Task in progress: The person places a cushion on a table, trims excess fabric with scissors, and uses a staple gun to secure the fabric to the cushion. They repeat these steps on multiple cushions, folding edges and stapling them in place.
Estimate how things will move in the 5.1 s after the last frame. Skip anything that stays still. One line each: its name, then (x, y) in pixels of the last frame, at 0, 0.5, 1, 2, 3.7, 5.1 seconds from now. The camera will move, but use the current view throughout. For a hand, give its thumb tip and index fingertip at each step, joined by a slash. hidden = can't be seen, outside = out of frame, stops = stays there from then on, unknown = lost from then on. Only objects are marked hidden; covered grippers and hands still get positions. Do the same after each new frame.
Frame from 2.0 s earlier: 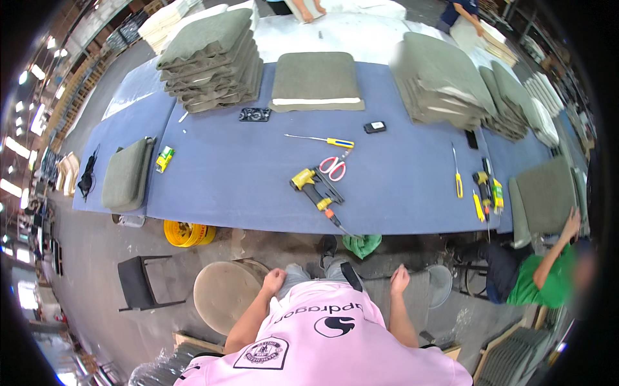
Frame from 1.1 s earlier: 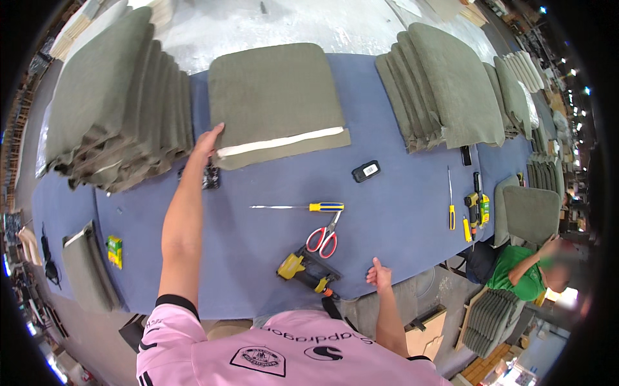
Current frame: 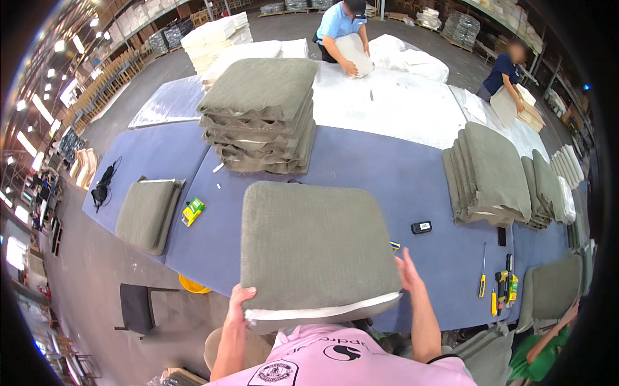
olive fabric-covered seat cushion: (317, 251) (244, 258) stops
red and white scissors: (381, 266) (381, 266) (381, 266) (401, 265) (329, 138) (330, 138)
left hand: (252, 292)/(258, 279) (191, 279)/(188, 275) (248, 260)/(251, 243) (286, 223)/(288, 216) unknown
right hand: (405, 248)/(382, 255) (286, 276)/(300, 281) (304, 301)/(307, 301) (390, 265)/(399, 263) (326, 144)/(336, 146) (327, 148)/(341, 141)

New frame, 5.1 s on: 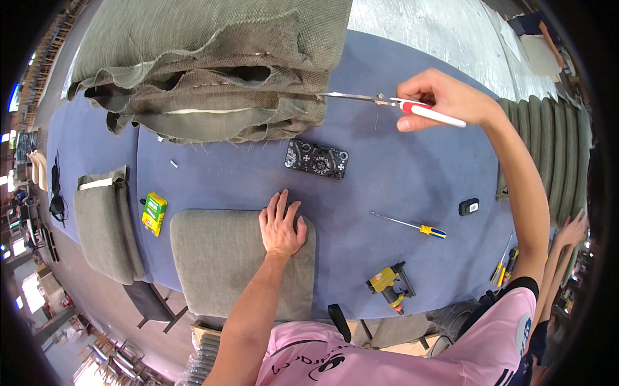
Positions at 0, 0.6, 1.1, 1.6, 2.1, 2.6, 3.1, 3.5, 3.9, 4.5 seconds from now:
olive fabric-covered seat cushion: (242, 262) (242, 262) (242, 262) (260, 264) (240, 305) (234, 352) (243, 366) (252, 337) (218, 290) (250, 270)
red and white scissors: (401, 104) (388, 135) (338, 282) (336, 282) (331, 302) stops
right hand: (398, 131)/(424, 116) (398, 142)/(400, 125) (333, 290)/(338, 281) (328, 296)/(340, 286) (303, 323)/(314, 315) (271, 344)/(272, 324) (248, 342)/(264, 354) (250, 340)/(270, 339) (284, 341)/(292, 336) (420, 235)/(438, 223)

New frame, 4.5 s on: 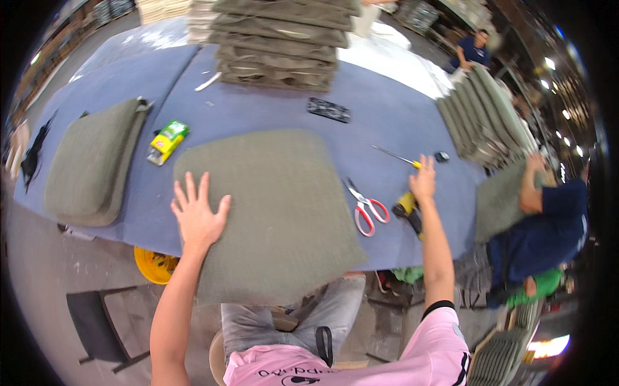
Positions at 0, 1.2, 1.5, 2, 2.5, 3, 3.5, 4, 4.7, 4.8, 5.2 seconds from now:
olive fabric-covered seat cushion: (266, 214) (268, 250) (265, 249) (265, 245) (265, 243) (266, 242) (267, 243) (273, 239) stops
long yellow-handled screwdriver: (406, 160) (311, 301) (313, 292) (313, 285) (319, 279) (315, 284) (314, 285) (315, 295) (305, 304) (305, 309) (294, 314)
left hand: (224, 200)/(202, 175) (250, 284)/(224, 253) (252, 272)/(226, 244) (251, 272)/(225, 244) (254, 274)/(228, 245) (254, 274)/(226, 244) (253, 274)/(226, 245) (252, 269)/(240, 237) (253, 267)/(239, 236) (258, 265)/(239, 234) (240, 276)/(241, 268)
right hand: (414, 175)/(423, 154) (345, 316)/(337, 299) (354, 306)/(342, 291) (354, 296)/(345, 278) (359, 292)/(350, 271) (353, 293)/(342, 272) (340, 299)/(344, 286) (339, 313)/(347, 301) (318, 323)/(326, 314) (322, 318)/(318, 330) (307, 324)/(302, 336)

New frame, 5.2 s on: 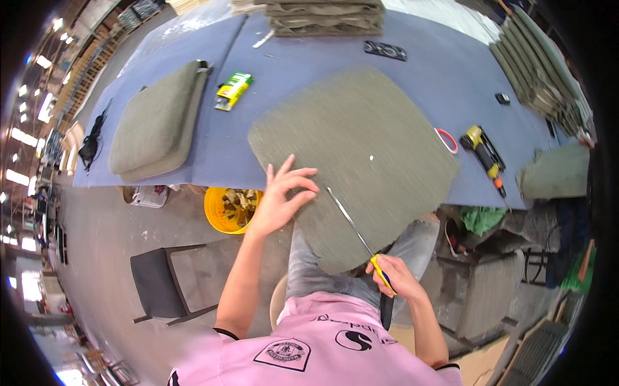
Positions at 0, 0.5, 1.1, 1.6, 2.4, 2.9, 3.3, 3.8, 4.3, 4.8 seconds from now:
olive fabric-covered seat cushion: (352, 162) (360, 164) (323, 165) (316, 159) (317, 158) (321, 156) (322, 155) (333, 155) (341, 149) (317, 155)
long yellow-handled screwdriver: (365, 244) (460, 254) (495, 250) (385, 201) (382, 196) (378, 200) (370, 198) (361, 213) (351, 218) (344, 226)
left hand: (312, 197)/(314, 190) (290, 208)/(268, 187) (232, 212)/(225, 202) (317, 182)/(313, 165) (317, 183)/(314, 160) (317, 173)/(319, 155) (316, 171)/(316, 155) (319, 160)/(309, 150) (307, 158)/(304, 149) (228, 172)/(226, 159)
right hand: (377, 259)/(370, 274) (444, 274)/(435, 271) (479, 266)/(472, 248) (409, 230)/(410, 208) (403, 222)/(407, 199) (401, 220)/(405, 222) (393, 220)/(400, 216) (368, 242)/(377, 235) (356, 245)/(364, 230) (367, 252)/(370, 231)

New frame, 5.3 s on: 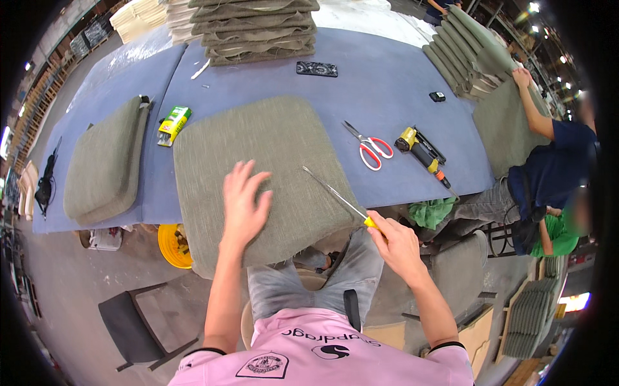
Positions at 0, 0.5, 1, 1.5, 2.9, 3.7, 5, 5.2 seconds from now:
olive fabric-covered seat cushion: (263, 183) (267, 182) (280, 166) (288, 166) (276, 169) (287, 168) (263, 190) (271, 184)
long yellow-handled screwdriver: (351, 207) (361, 207) (343, 207) (316, 229) (314, 222) (321, 223) (393, 145) (393, 145)
left hand: (266, 194)/(268, 176) (287, 190)/(296, 172) (287, 193)/(301, 171) (288, 194)/(297, 174) (285, 188)/(294, 168) (296, 173)/(298, 162) (193, 214)/(186, 215) (195, 205)/(186, 204)
right hand: (371, 232)/(372, 214) (378, 230)/(376, 209) (361, 231)/(364, 213) (318, 255)/(321, 239) (319, 251)/(326, 238) (338, 232)/(326, 249) (347, 195)/(356, 197) (359, 195)/(364, 193)

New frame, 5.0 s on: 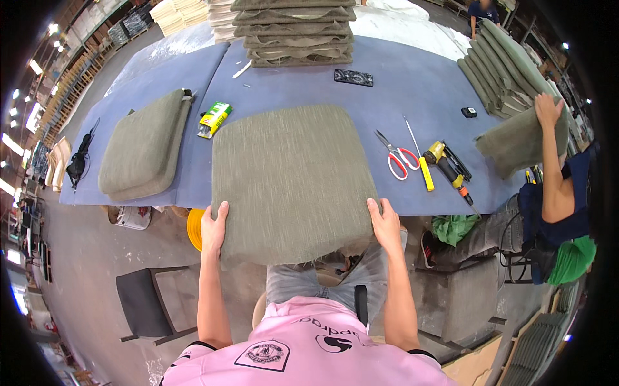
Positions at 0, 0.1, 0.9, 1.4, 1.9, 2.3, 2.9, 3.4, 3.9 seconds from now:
olive fabric-covered seat cushion: (292, 185) (300, 181) (317, 177) (313, 177) (315, 177) (314, 174) (292, 125) (308, 102) (328, 104)
left hand: (224, 200)/(216, 201) (228, 191)/(219, 190) (230, 236)/(242, 240) (254, 238)/(265, 245) (253, 244)/(261, 260) (254, 242)/(262, 253) (244, 60)/(250, 54) (316, 53)/(312, 57) (311, 59)/(317, 44)
right hand: (370, 200)/(379, 202) (381, 200)/(387, 200) (409, 210)/(394, 216) (405, 207)/(396, 208) (400, 214)/(383, 212) (325, 226)/(323, 220) (336, 101)/(331, 122) (308, 76)/(313, 100) (352, 118)/(360, 117)

